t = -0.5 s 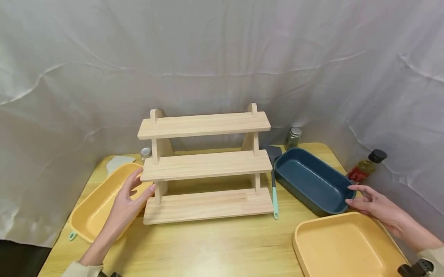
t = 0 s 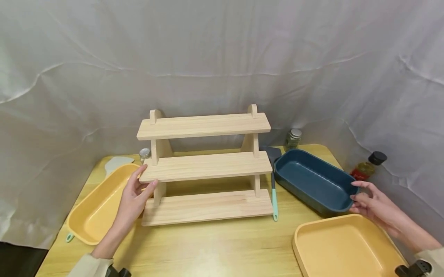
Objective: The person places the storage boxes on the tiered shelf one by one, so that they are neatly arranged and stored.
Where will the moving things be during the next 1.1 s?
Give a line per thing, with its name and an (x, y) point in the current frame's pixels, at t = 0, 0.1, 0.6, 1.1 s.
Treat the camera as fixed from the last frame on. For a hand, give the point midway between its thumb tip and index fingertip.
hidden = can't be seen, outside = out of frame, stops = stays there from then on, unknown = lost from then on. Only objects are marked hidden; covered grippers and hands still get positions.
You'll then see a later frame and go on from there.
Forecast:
dark blue storage box: (316, 182) (316, 183) (324, 177) (329, 158)
right hand: (353, 190) (354, 191) (364, 187) (375, 168)

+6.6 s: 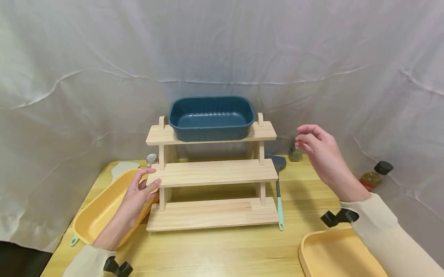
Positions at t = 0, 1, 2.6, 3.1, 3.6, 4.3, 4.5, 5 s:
yellow storage box: (349, 258) (349, 258) (352, 258) (348, 248) (343, 237) (297, 208) (280, 199) (246, 185)
right hand: (299, 132) (367, 184) (386, 246) unknown

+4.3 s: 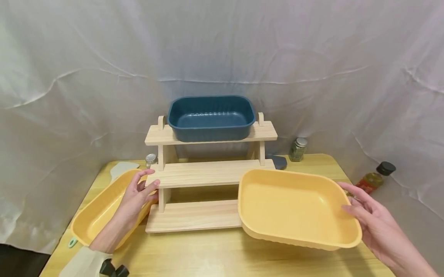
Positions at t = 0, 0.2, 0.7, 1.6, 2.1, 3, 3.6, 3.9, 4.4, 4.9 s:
yellow storage box: (298, 209) (281, 201) (247, 186) (222, 170) (221, 170) (217, 163) (213, 162) stops
right hand: (341, 194) (326, 188) (292, 176) (265, 162) (269, 170) (262, 162) (257, 157) (256, 156) (267, 154) (277, 161)

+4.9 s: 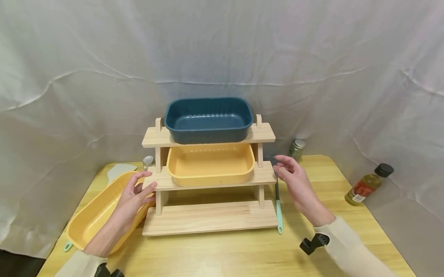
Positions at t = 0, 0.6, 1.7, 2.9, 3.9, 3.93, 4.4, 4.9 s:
yellow storage box: (108, 212) (108, 212) (108, 212) (112, 213) (99, 209) (96, 208) (85, 198) (91, 199)
left hand: (155, 178) (155, 178) (85, 197) (80, 232) (63, 235) (62, 235) (48, 228) (49, 221)
right hand: (275, 162) (271, 171) stops

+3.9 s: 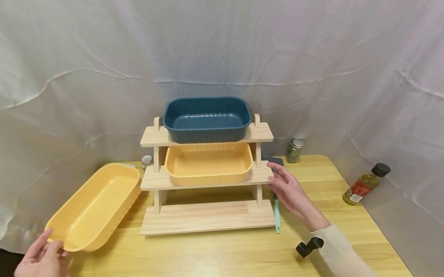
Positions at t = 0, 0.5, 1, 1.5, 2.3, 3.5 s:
yellow storage box: (94, 207) (83, 198) (89, 198) (123, 215) (180, 233) hidden
left hand: (60, 234) (46, 227) (46, 220) (79, 223) (139, 218) unknown

